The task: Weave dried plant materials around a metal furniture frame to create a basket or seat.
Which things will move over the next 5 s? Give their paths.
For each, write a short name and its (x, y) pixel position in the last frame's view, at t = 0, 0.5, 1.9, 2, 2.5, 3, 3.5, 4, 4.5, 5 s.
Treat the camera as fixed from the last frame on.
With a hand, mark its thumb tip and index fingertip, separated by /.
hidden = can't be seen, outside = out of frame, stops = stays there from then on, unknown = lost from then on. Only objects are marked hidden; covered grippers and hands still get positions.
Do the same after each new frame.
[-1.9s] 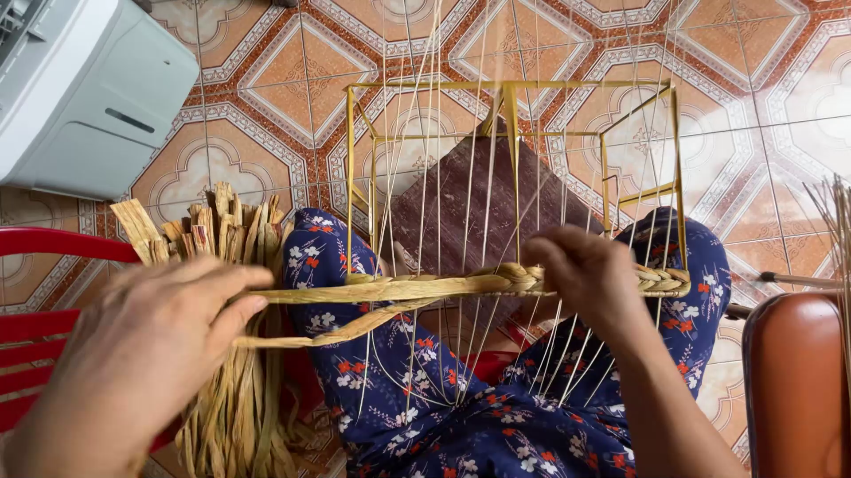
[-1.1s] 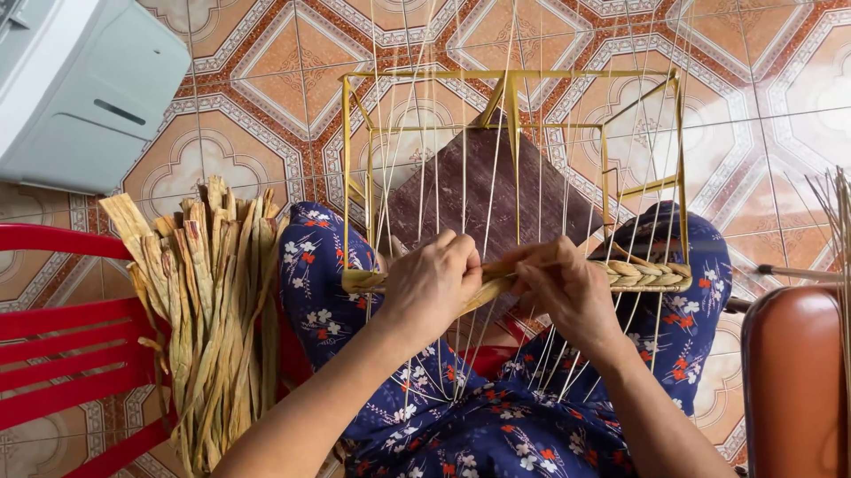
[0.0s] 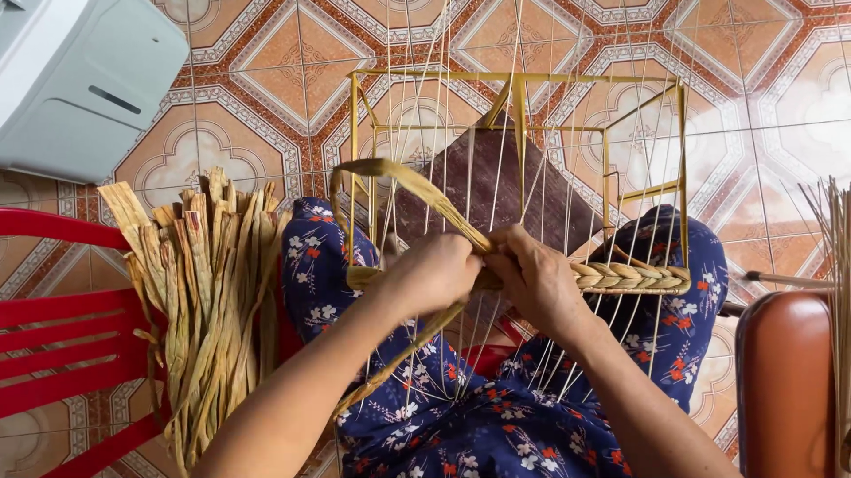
dried water hyacinth strand: (412, 182) (356, 135) (444, 208) (449, 198) (453, 118) (397, 213) (386, 426) (364, 125) (414, 197) (323, 164)
dried water hyacinth strand: (399, 358) (399, 358) (387, 210) (388, 209) (258, 162) (329, 262) (304, 359) (361, 325) (407, 297) (326, 329)
left hand: (475, 260)/(465, 282) (371, 169)/(434, 143) (455, 241)/(454, 253) (465, 226)/(475, 225) (209, 211)/(263, 187) (432, 284)/(423, 274) (430, 313)/(439, 262) (431, 262)/(419, 245) (414, 192)/(443, 212) (410, 276)/(412, 256)
right hand: (491, 256)/(497, 243) (486, 253)/(482, 252) (479, 255)/(483, 249) (484, 250)/(480, 247) (468, 251)/(466, 247) (468, 253)/(470, 249) (500, 223)/(496, 215) (442, 252)/(449, 244) (454, 243)/(452, 241) (470, 232)/(457, 224)

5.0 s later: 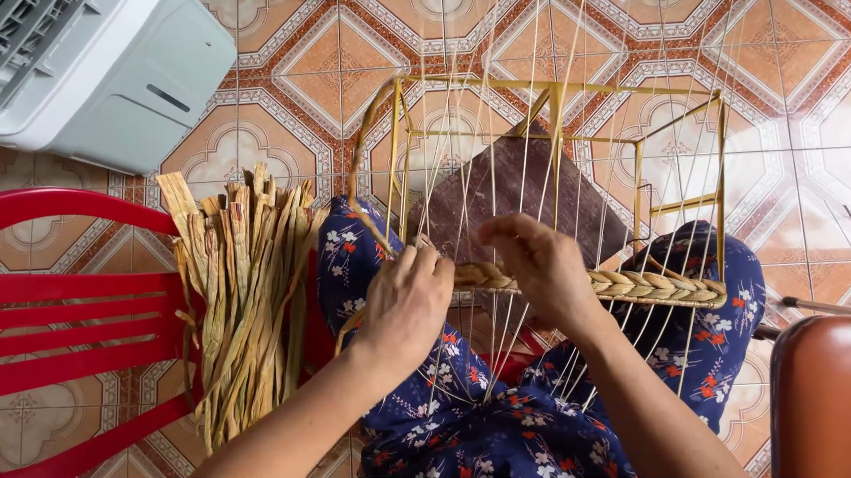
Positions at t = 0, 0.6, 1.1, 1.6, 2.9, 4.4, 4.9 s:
dried water hyacinth strand: (359, 166) (396, 215) (416, 203) (371, 153) (366, 261) (375, 227) (398, 188)
dried water hyacinth strand: (350, 325) (317, 259) (407, 270) stops
left hand: (435, 280)/(438, 260) (437, 266)/(424, 271) (442, 184)/(437, 208) (375, 155)/(420, 189) (340, 279)/(349, 272) (390, 273)/(370, 233) (389, 173)/(399, 214)
right hand: (498, 240)/(484, 232) (457, 250)/(461, 243) (457, 267)/(459, 257) (456, 253)/(458, 256) (423, 270)/(418, 262) (408, 256)/(413, 250) (429, 243)/(431, 245)

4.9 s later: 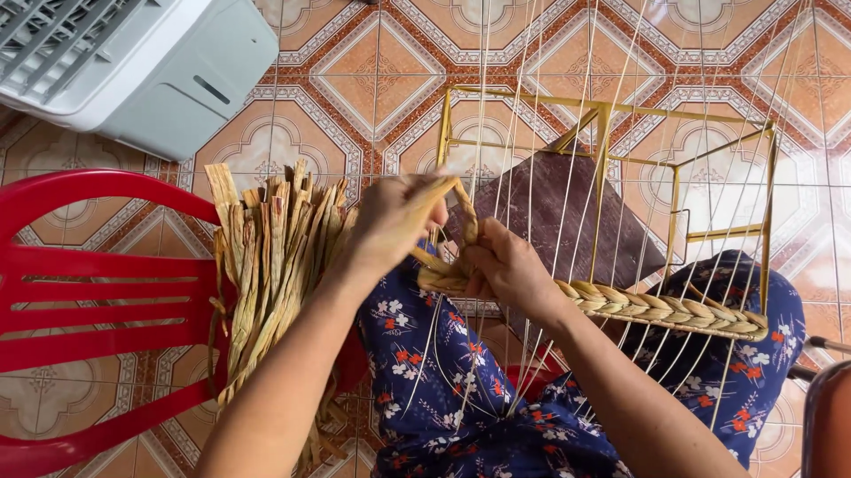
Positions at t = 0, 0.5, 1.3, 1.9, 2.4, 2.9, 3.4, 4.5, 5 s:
gold metal basket frame with strings and braided row: (601, 212) (601, 211) (609, 214) (600, 215) (601, 219) (605, 212) (601, 216) (560, 208) (532, 213)
dried water hyacinth strand: (445, 189) (505, 176) (414, 265) (398, 246) (344, 223) (331, 244) (360, 160) (433, 209) (521, 253)
dried water hyacinth strand: (432, 263) (424, 220) (412, 285) hidden hidden (371, 266) (354, 221) (342, 230) (317, 242)
left hand: (442, 173)/(444, 215) (454, 255)/(445, 261) (391, 266)/(388, 264) (396, 255)/(390, 227) (427, 219)/(415, 199) (334, 241)/(338, 225) (408, 266)/(403, 257) (402, 250)/(400, 246) (397, 253)/(397, 246)
right hand: (471, 248)/(471, 250) (470, 244)/(475, 241) (454, 247)/(459, 243) (428, 261)/(427, 253) (431, 248)/(436, 243) (404, 267)/(395, 248) (391, 227)/(398, 217) (465, 246)/(460, 216) outside

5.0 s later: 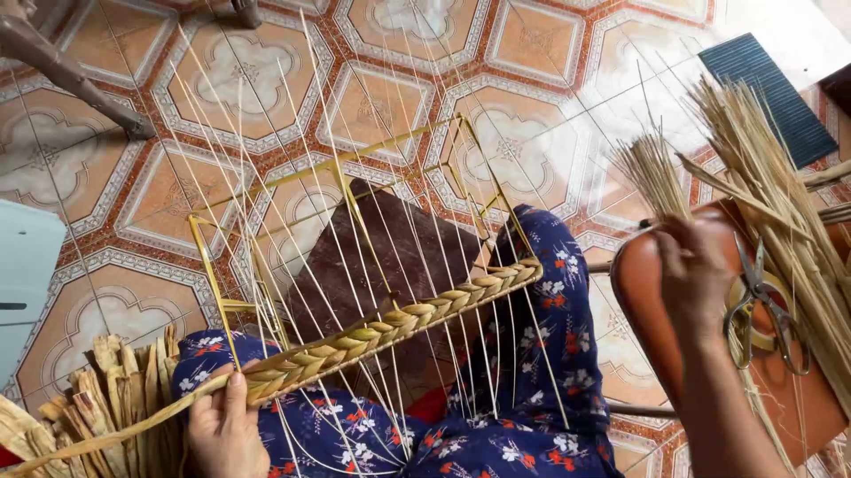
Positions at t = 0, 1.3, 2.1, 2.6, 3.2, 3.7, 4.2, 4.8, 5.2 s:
gold metal basket frame with strings and braided row: (366, 252) (363, 248) (363, 248) (363, 248) (363, 248) (387, 221) (395, 213) (389, 221) (396, 220)
dried water hyacinth strand: (359, 325) (359, 325) (359, 325) (359, 325) (359, 325) (359, 325) (359, 325) (339, 260) (299, 327)
dried water hyacinth strand: (120, 432) (202, 385) (202, 385) (202, 385) (202, 385) (188, 384) (204, 346) (243, 360) (279, 344)
bundle of thin pale strings: (685, 246) (668, 282) hidden hidden hidden hidden hidden hidden hidden
single thin pale string: hidden (454, 229) (309, 400) (262, 428) (134, 416) (237, 399) (253, 419) outside (272, 454)
left hand: (233, 377)/(233, 369) (186, 239)/(228, 217) (205, 420)/(230, 391) outside/(119, 445) outside/(165, 461) (229, 400)/(199, 395) (231, 363)/(249, 355) (247, 377)/(233, 369) (266, 366)/(260, 358)
right hand: (656, 237)/(665, 220) (678, 299)/(689, 284) (322, 456)/(322, 465) (338, 460)/(334, 449) (221, 310)/(217, 312) (229, 374)/(225, 364) (235, 356)/(239, 354) (223, 382)/(221, 352) (293, 337)/(285, 324)

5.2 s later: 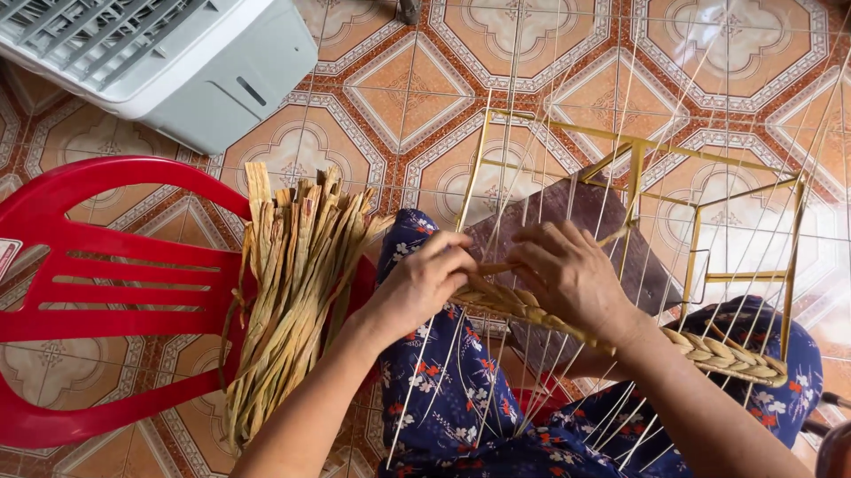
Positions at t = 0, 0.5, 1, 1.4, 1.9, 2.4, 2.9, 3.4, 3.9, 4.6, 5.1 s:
dried water hyacinth strand: (505, 268) (478, 349) (478, 349) (463, 355) (514, 294) (520, 281) (512, 274) (515, 283) (521, 289) (534, 296) (528, 298)
dried water hyacinth strand: (481, 270) (524, 248) (495, 270) (475, 279) (490, 261) (501, 276) (518, 284) (528, 292) (535, 296) (540, 302) (535, 304)
single thin pale string: (423, 352) (436, 330) (431, 326) (435, 320) (472, 227) (434, 316) (436, 314) (432, 321) (431, 330) stops
left hand: (466, 280)/(466, 271) (468, 263)/(472, 255) (477, 269)/(484, 263) (475, 251)/(479, 252) (481, 259)/(485, 256) (494, 260)/(500, 259) (498, 244)/(501, 258) (485, 244)/(484, 229) (499, 259)/(498, 248) (499, 274)/(496, 268) (514, 279)/(524, 273)
right hand: (513, 277)/(514, 261) (497, 266)/(489, 274) (512, 280)/(525, 248) (480, 328)/(474, 315) (523, 251)/(515, 252) (551, 317)/(547, 287) (544, 279)/(536, 257) (562, 356)/(531, 287) (556, 360)/(538, 327) (528, 273)/(523, 269) (541, 296)/(548, 269)

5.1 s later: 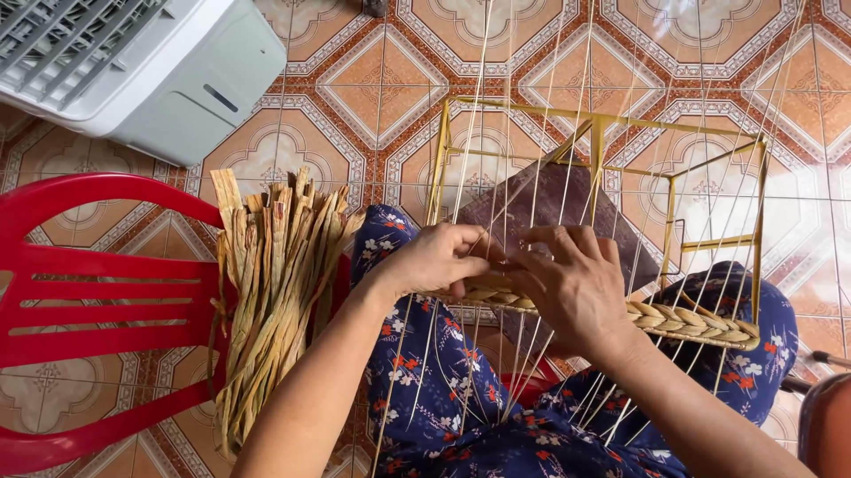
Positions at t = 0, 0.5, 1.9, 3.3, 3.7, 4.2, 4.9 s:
dried water hyacinth strand: (505, 287) (472, 278) (487, 276) hidden hidden hidden hidden
dried water hyacinth strand: hidden hidden (162, 240) (645, 304) (644, 307) (660, 339) (555, 315)
left hand: (486, 265)/(495, 258) (397, 229)/(402, 217) (142, 36)/(143, 14) (474, 279)/(468, 270) (490, 253)/(485, 243) (488, 264)/(492, 260) (500, 249)/(505, 249)
right hand: (513, 278)/(518, 251) (525, 304)/(530, 280) (556, 260)/(561, 209) (484, 266)/(492, 255) (519, 302)/(531, 287) (500, 279)/(502, 251) (569, 291)/(572, 283)

